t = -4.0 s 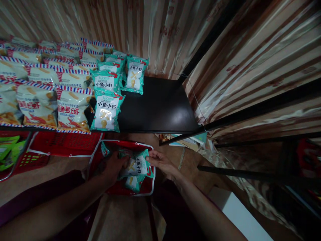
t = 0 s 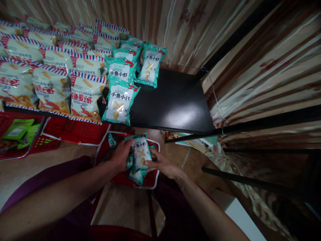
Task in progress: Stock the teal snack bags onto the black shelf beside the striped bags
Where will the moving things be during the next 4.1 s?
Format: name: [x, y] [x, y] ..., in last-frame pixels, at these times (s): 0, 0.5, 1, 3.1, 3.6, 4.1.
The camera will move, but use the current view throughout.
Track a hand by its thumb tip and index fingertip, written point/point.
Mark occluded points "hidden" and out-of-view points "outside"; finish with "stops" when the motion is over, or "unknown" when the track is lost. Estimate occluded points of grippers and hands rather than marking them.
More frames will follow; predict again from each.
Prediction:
right hand: [144, 163]/[142, 151] [144, 158]/[144, 152] [146, 153]/[143, 150] [144, 159]/[143, 155] stops

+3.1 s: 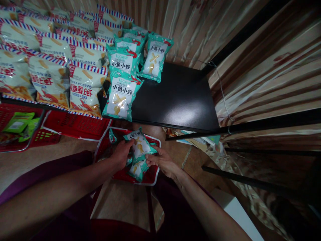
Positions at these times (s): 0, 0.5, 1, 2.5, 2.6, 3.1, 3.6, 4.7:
teal snack bag: [139, 145] [139, 146] [140, 146] [136, 151] [135, 152] [142, 161] [144, 164] [138, 153]
right hand: [145, 156]/[145, 151] [145, 157]/[145, 152] [146, 158]/[145, 152] [141, 169]/[135, 151] [140, 168]/[135, 155] [156, 143]/[154, 142] [155, 144]/[155, 146] [147, 152]/[146, 148]

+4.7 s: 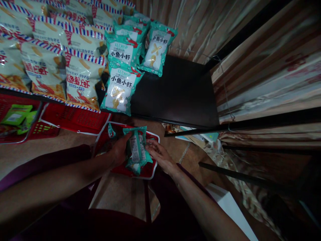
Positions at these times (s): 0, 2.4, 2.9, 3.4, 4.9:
teal snack bag: [137, 148] [141, 144] [144, 145] [138, 143] [140, 145]
left hand: [132, 133]/[139, 137] [136, 135]/[138, 137] [136, 134]/[136, 134] stops
right hand: [146, 146]/[145, 143] [139, 155]/[143, 136] [150, 154]/[147, 144] [146, 153]/[145, 141] [146, 152]/[144, 141]

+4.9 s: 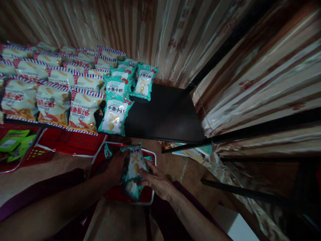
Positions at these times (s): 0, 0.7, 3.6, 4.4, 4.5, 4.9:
teal snack bag: [134, 163] [135, 166] [145, 84] stops
left hand: [131, 155]/[130, 150] [133, 152]/[131, 152] [150, 93]/[140, 81] [149, 92]/[142, 81] [149, 93]/[141, 82] [149, 95]/[140, 83]
right hand: [140, 170]/[139, 159] [136, 183]/[134, 168] [150, 95]/[149, 85] [148, 97]/[148, 88] [148, 98]/[149, 89] [150, 99]/[151, 90]

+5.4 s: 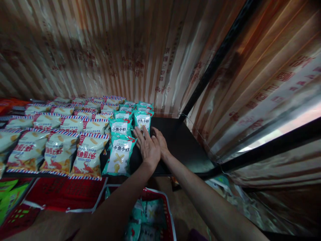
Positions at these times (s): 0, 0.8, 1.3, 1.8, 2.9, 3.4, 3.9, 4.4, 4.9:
teal snack bag: hidden hidden hidden [140, 227] [160, 198] [157, 177] [157, 179] [158, 177] [159, 174]

